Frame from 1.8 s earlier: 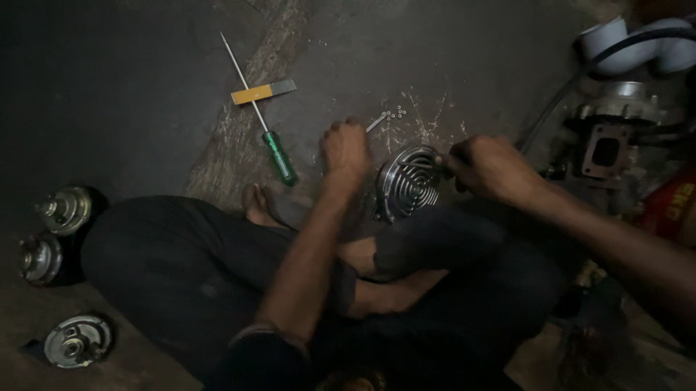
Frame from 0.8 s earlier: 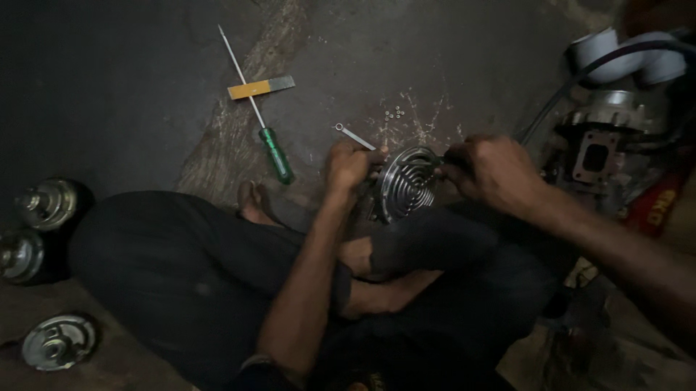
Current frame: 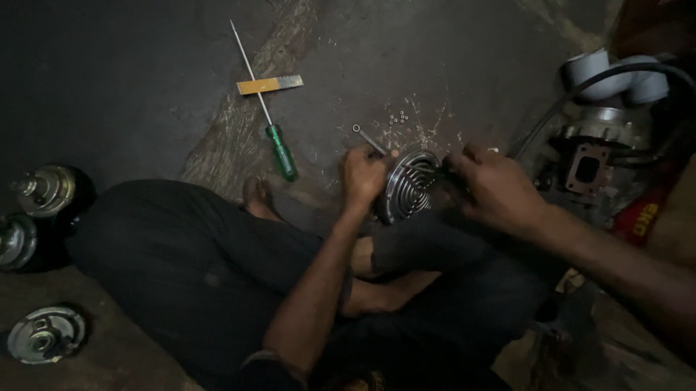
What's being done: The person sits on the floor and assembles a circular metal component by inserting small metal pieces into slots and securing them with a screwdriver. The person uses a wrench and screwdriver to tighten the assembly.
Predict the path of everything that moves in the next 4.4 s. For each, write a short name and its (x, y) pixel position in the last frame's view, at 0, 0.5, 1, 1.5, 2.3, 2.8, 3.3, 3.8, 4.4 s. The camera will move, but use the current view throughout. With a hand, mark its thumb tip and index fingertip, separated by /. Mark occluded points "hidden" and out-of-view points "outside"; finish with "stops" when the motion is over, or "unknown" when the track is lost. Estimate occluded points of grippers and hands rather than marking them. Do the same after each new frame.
right hand: (451, 195)/(451, 162) (454, 194)/(454, 164) (453, 198)/(452, 169) (465, 206)/(457, 164) (450, 183)/(451, 157) (453, 191)/(455, 162) (448, 191)/(447, 170) (447, 169)/(451, 185) (455, 169)/(453, 181)

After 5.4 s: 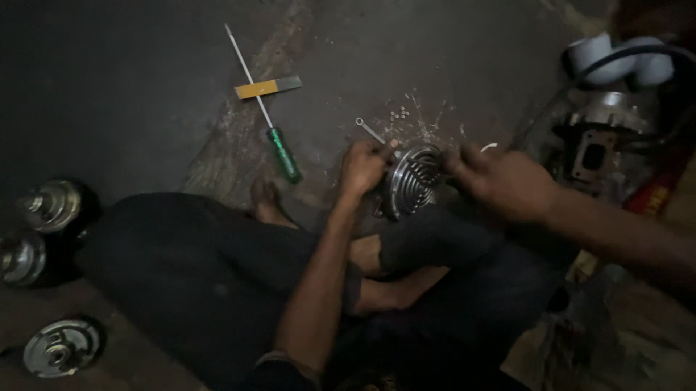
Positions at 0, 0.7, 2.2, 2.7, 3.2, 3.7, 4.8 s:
small silver wrench: (381, 140) (380, 140) (379, 141) (376, 141) (378, 141) (377, 140) (348, 178)
short green-handled screwdriver: (449, 168) (451, 169) (449, 171) (445, 170) (444, 169) (444, 170) (471, 120)
left hand: (395, 141)/(388, 157) (395, 140)/(388, 156) (381, 132)/(388, 167) (380, 129)/(388, 166) (381, 129)/(390, 165) (382, 131)/(388, 160) (352, 148)/(354, 142)
right hand: (473, 194)/(446, 152) (467, 184)/(445, 148) (460, 187)/(466, 164) (450, 181)/(457, 165) (453, 182)/(460, 172) (447, 182)/(457, 178) (469, 129)/(470, 110)

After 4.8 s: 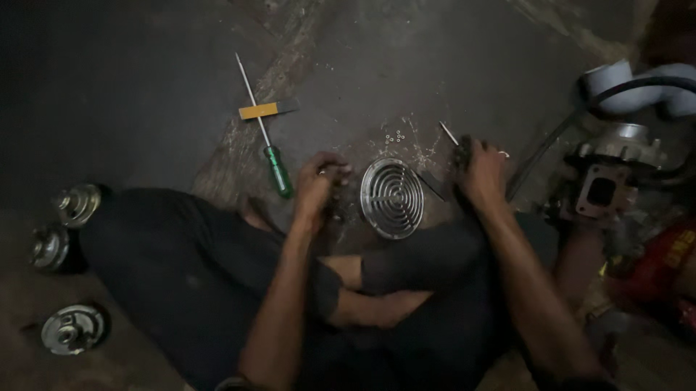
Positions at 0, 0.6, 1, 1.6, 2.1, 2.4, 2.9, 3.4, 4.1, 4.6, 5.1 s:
round metal horn with chrome grille: (390, 199) (390, 199) (389, 199) (377, 207) (358, 218) (358, 212) (353, 225) (346, 218) stops
small silver wrench: (333, 198) (347, 213) hidden hidden hidden hidden hidden hidden hidden hidden hidden
short green-handled screwdriver: (460, 147) (451, 168) stops
left hand: (338, 169)/(342, 163) (363, 176)/(368, 166) (353, 166)/(359, 174) (360, 176)/(353, 164) (385, 210)/(345, 187) (388, 222)/(335, 180) (355, 226)/(331, 191) (344, 229)/(329, 186) stops
right hand: (462, 155)/(463, 136) (412, 145)/(410, 137) (392, 159)/(385, 152) (385, 170)/(386, 162) (391, 208)/(382, 183) (414, 207)/(397, 194) (438, 169)/(432, 169) (408, 144)/(405, 138) (348, 196)/(348, 186) stops

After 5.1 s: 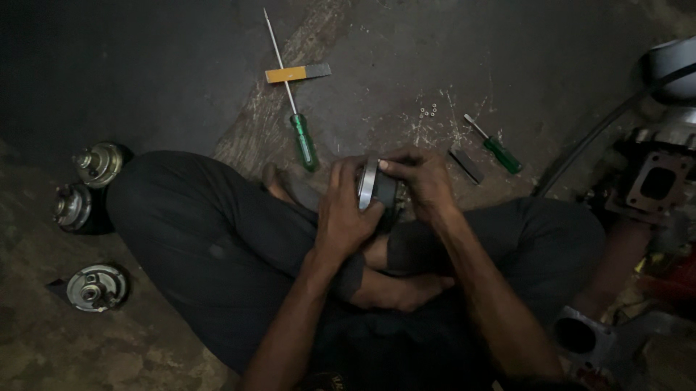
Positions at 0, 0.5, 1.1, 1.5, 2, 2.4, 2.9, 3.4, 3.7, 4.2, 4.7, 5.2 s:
right hand: (383, 167)/(383, 160) (383, 167)/(383, 158) (385, 167)/(385, 161) (383, 168)/(385, 159) (384, 168)/(386, 163) (383, 170)/(387, 161) (383, 171)/(383, 162) (384, 164)/(385, 159) (383, 171)/(385, 161) (386, 167)/(387, 161) (401, 169)/(391, 156) (393, 181)/(382, 158)

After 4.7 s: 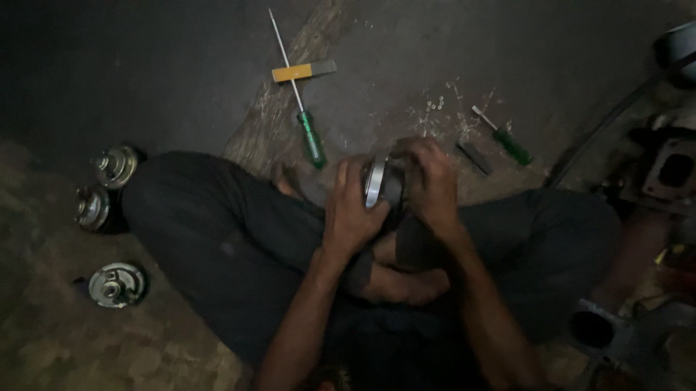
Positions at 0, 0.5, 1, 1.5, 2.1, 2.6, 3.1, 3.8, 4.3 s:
round metal horn with chrome grille: (382, 188) (379, 187) (380, 186) (382, 187) (404, 187) (407, 188) (405, 193) stops
small silver wrench: hidden hidden hidden hidden hidden hidden (495, 151) (446, 190) (451, 156)
left hand: (381, 198)/(368, 155) (382, 194)/(367, 153) (384, 195)/(370, 155) (385, 196)/(372, 152) (412, 205)/(410, 162) (401, 208)/(420, 162) (405, 202)/(413, 157) (409, 197)/(409, 160) (407, 198)/(405, 162)
right hand: (409, 162)/(400, 149) (402, 174)/(390, 151) (401, 169)/(389, 152) (409, 171)/(396, 151) (340, 174)/(323, 172) (366, 138)/(352, 138) (485, 150)/(475, 149) (432, 183)/(427, 178) (443, 158)/(435, 169)

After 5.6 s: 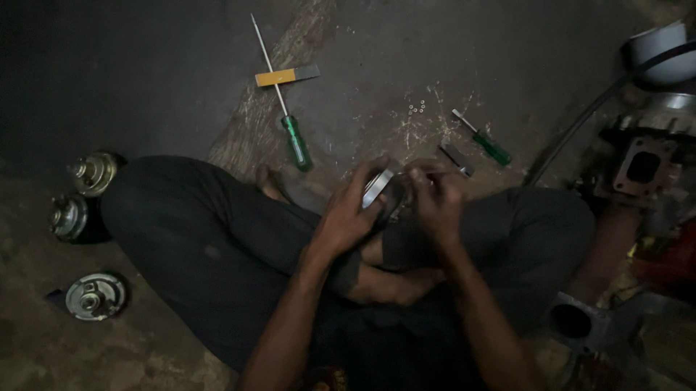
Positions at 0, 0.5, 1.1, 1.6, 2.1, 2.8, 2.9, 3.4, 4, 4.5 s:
small silver wrench: (433, 172) (418, 193) (441, 177) (484, 183) (394, 135) (379, 129) (380, 130) (382, 137) (371, 151) (378, 142)
left hand: (381, 199)/(381, 161) (382, 199)/(381, 161) (387, 195)/(381, 162) (351, 159)/(344, 152) (367, 162)/(359, 153) (381, 159)/(364, 139) (384, 170)/(376, 155) (385, 167)/(374, 153) (381, 166)/(373, 147) (386, 163)/(363, 146)
right hand: (417, 171)/(416, 171) (399, 183)/(402, 179) (428, 168)/(419, 168) (506, 171)/(465, 149) (398, 124)/(393, 139) (380, 117)/(385, 129) (383, 109)/(387, 127) (388, 124)/(393, 134) (379, 123)/(385, 131) (382, 128)/(391, 128)

